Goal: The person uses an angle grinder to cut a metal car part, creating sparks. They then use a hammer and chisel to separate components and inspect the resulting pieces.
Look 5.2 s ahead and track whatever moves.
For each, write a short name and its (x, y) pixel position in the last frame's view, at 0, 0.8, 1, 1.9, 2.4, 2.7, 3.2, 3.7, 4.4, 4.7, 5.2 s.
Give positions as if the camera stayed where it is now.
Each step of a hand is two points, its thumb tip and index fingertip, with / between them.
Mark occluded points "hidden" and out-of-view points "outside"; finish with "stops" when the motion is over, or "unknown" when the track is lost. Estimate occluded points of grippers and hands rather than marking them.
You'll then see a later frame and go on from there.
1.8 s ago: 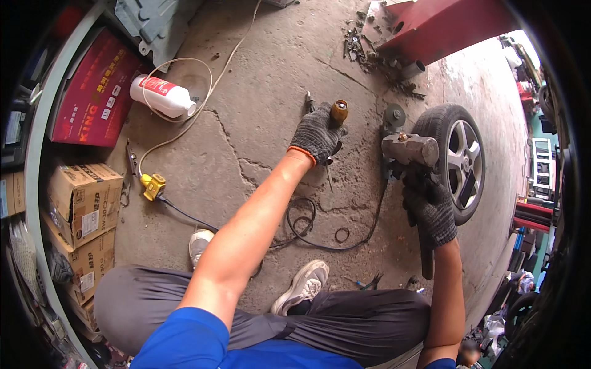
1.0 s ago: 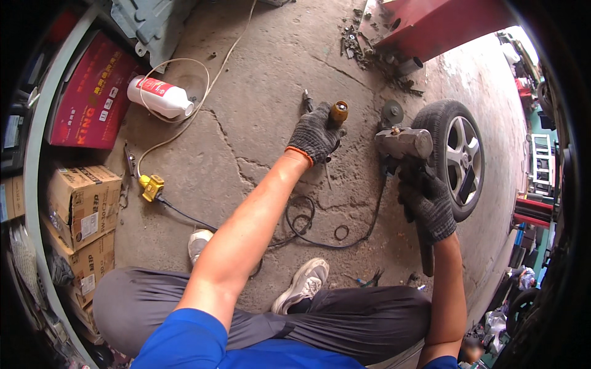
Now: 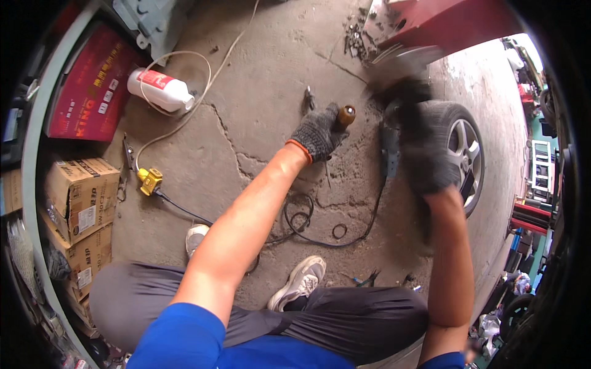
sledgehammer: (402, 69) (467, 20) (362, 76) (393, 165) (386, 167) (382, 159) (365, 173) (359, 186) stops
yellow-handled screwdriver: (345, 116) (331, 110) (330, 115) (309, 129) (306, 135) (293, 137) (295, 172) (293, 173) (330, 186) (310, 157) (269, 149)
metal wheel hub: (329, 155) (329, 155) (329, 155) (329, 155) (329, 155) (329, 155) (329, 155) (304, 157) (360, 213) (384, 205) (364, 164)
long black-handled screwdriver: (310, 99) (310, 99) (310, 99) (310, 99) (310, 99) (310, 99) (310, 99) (310, 99) (326, 150) (332, 170) (304, 147)
left hand: (342, 132)/(332, 116) (337, 128)/(326, 105) (335, 129)/(328, 110) (307, 142)/(309, 128) (308, 145)/(316, 135) (297, 145)/(291, 135) (298, 187)/(288, 175) (301, 188)/(296, 177) (326, 201)/(341, 189) (309, 163)/(314, 153) (261, 152)/(265, 142)
right hand: (408, 111)/(407, 100) (422, 78)/(416, 58) (381, 105)/(384, 100) (398, 192)/(398, 194) (391, 197)/(391, 196) (386, 189)/(386, 187) (364, 186)/(363, 195) (311, 178)/(310, 158) (380, 231)/(356, 197) (398, 206)/(378, 181) (366, 164)/(366, 158)

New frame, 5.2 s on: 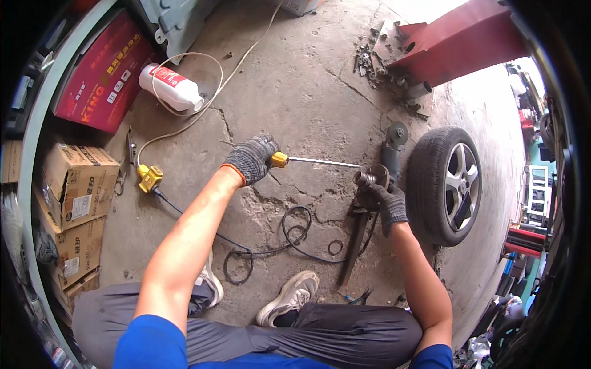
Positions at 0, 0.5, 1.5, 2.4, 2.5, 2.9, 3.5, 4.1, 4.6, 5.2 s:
sledgehammer: (362, 208) (362, 208) (362, 208) (362, 208) (362, 208) (365, 204) (389, 225) (385, 237) (386, 241) (393, 232)
yellow-handled screwdriver: (278, 160) (267, 163) (303, 190) (316, 192) (309, 214) (278, 268) (301, 275) (294, 31) (324, 112) (382, 134)
metal wheel hub: (373, 182) (360, 185) (325, 210) (330, 210) (334, 206) stops
long black-handled screwdriver: (314, 161) (298, 170) (312, 198) (302, 155) stops
blue corded angle grinder: (391, 155) (391, 155) (391, 155) (391, 155) (391, 155) (391, 155) (391, 155) (380, 156) (378, 146) (378, 146)
left hand: (270, 162)/(275, 152) (258, 164)/(264, 156) (294, 182)/(301, 180) (308, 187)/(310, 184) (299, 212)/(299, 208) (276, 261)/(274, 257) (296, 273)/(293, 268) (296, 48)/(287, 33) (320, 125)/(321, 104) (369, 144)/(369, 128)
right hand: (372, 183)/(373, 178) (360, 185)/(362, 184) (343, 209)/(345, 215) (335, 222)/(337, 215) (335, 220)/(337, 212) (353, 230)/(362, 224) (375, 255)/(382, 252) (366, 260)/(380, 257) (375, 255)/(389, 250) (375, 267)/(381, 259)

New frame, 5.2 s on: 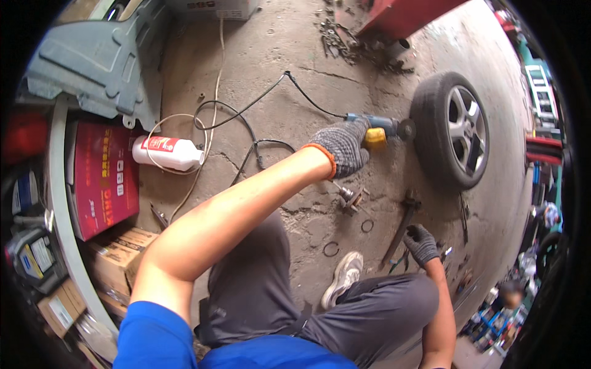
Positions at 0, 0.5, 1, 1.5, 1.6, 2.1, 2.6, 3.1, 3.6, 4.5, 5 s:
sledgehammer: (411, 200) (409, 199) (411, 207) (419, 199) (414, 196) (411, 187) (415, 181) (405, 142) (399, 101) (420, 107) (448, 75)
yellow-handled screwdriver: (374, 137) (353, 159) (353, 163) (352, 165) (354, 165) (360, 165) (357, 162) (363, 162) (366, 165) (364, 167) (362, 171)
left hand: (364, 153)/(360, 133) (355, 170)/(346, 158) (362, 178)/(354, 163) (355, 180)/(349, 162) (355, 179)/(350, 163) (360, 179)/(355, 163) (363, 174)/(355, 161) (367, 174)/(360, 163) (367, 175)/(363, 164) (367, 179)/(362, 169) (365, 183)/(359, 172)
right hand: (403, 236)/(407, 226) (392, 207)/(402, 199) (396, 227)/(408, 224) (402, 220)/(405, 223) (397, 223)/(400, 224) (395, 219)/(398, 219) (398, 218)/(401, 213) (419, 187)/(423, 167) (427, 141)/(427, 130) (440, 155)/(441, 147) (460, 142)/(454, 129)

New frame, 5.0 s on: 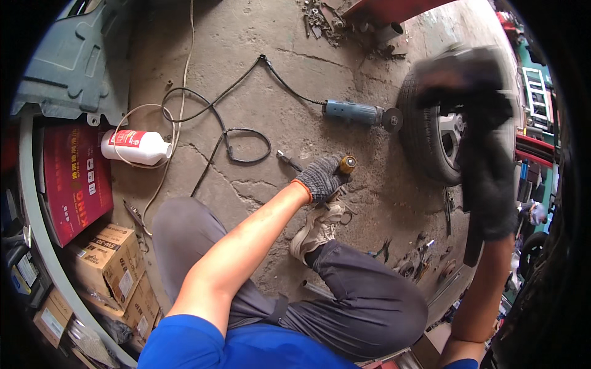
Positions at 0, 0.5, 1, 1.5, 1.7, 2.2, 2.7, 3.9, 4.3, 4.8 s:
sledgehammer: (459, 74) (525, 80) (522, 120) (430, 172) (419, 176) (402, 177) (400, 187) (400, 209) (418, 197) (407, 198)
yellow-handled screwdriver: (347, 165) (350, 167) (348, 166) (338, 159) (344, 166) (340, 174) (341, 176) (365, 204) (377, 195) (374, 199)
left hand: (350, 178)/(344, 166) (352, 179)/(350, 166) (354, 181)/(352, 167) (348, 172)/(337, 155) (349, 180)/(341, 162) (345, 185)/(338, 169) (347, 188)/(341, 168) (358, 214)/(365, 197) (372, 205)/(378, 185) (368, 205)/(374, 190)
right hand: (463, 152)/(457, 135) (477, 164)/(473, 149) (485, 184)/(484, 168) (415, 211)/(417, 207) (407, 214)/(410, 209) (393, 217)/(395, 209) (390, 226)/(392, 221) (394, 244)/(394, 232) (407, 234)/(407, 229) (394, 230)/(393, 226)

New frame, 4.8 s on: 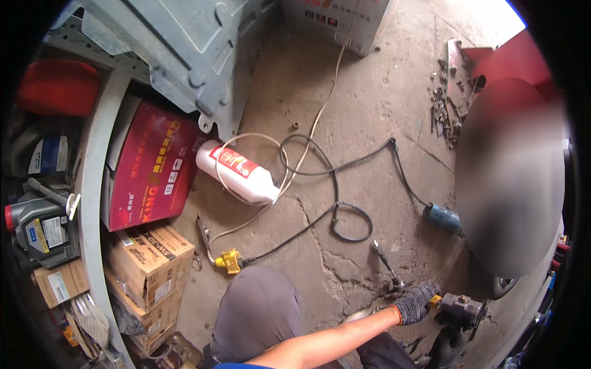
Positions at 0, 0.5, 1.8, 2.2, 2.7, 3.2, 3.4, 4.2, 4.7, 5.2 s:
sledgehammer: (461, 307) (449, 310) (470, 313) (500, 319) hidden (482, 323) (474, 309) (484, 310) hidden (530, 319)
yellow-handled screwdriver: (434, 301) (425, 301) (438, 302) (440, 302) (439, 305) (441, 301) (442, 300) (439, 301) (439, 301) (453, 309)
left hand: (427, 305)/(437, 293) (421, 304)/(427, 294) (433, 306)/(441, 289) (435, 305)/(440, 291) (435, 308)/(441, 295) (437, 305)/(441, 289) (437, 304)/(443, 288) (435, 304)/(440, 290) (435, 304)/(440, 290) (446, 312)/(453, 296)
right hand: (441, 332)/(440, 327) (443, 332)/(445, 325) (450, 338)/(453, 334) (467, 345)/(470, 335) (495, 351)/(495, 343) (461, 348)/(465, 340) (458, 340)/(460, 336) (470, 341)/(472, 333) (497, 349)/(499, 339) (489, 350)/(491, 348)

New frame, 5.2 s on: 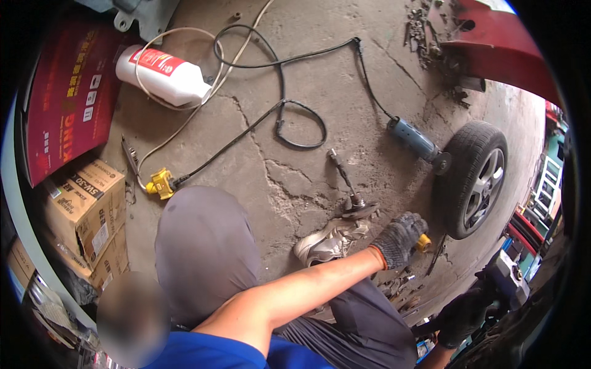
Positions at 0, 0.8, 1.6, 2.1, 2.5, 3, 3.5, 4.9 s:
sledgehammer: (507, 278) (456, 262) (455, 250) (503, 278) (489, 252) (466, 271) (473, 299) (435, 274)
yellow-handled screwdriver: (422, 243) (408, 231) (401, 234) (404, 232) (393, 222) (406, 237) (403, 237) (397, 244)
left hand: (413, 245)/(422, 228) (403, 234)/(407, 217) (396, 234)/(401, 221) (399, 235)/(404, 220) (389, 226)/(392, 213) (398, 240)/(407, 222) (395, 240)/(406, 223) (388, 244)/(400, 232)
right hand: (463, 299)/(464, 297) (431, 287)/(431, 285) (439, 284)/(440, 277) (459, 300)/(455, 298) (459, 282)/(459, 281) (437, 291)/(440, 287) (429, 297)/(428, 287) (408, 288)/(417, 277)

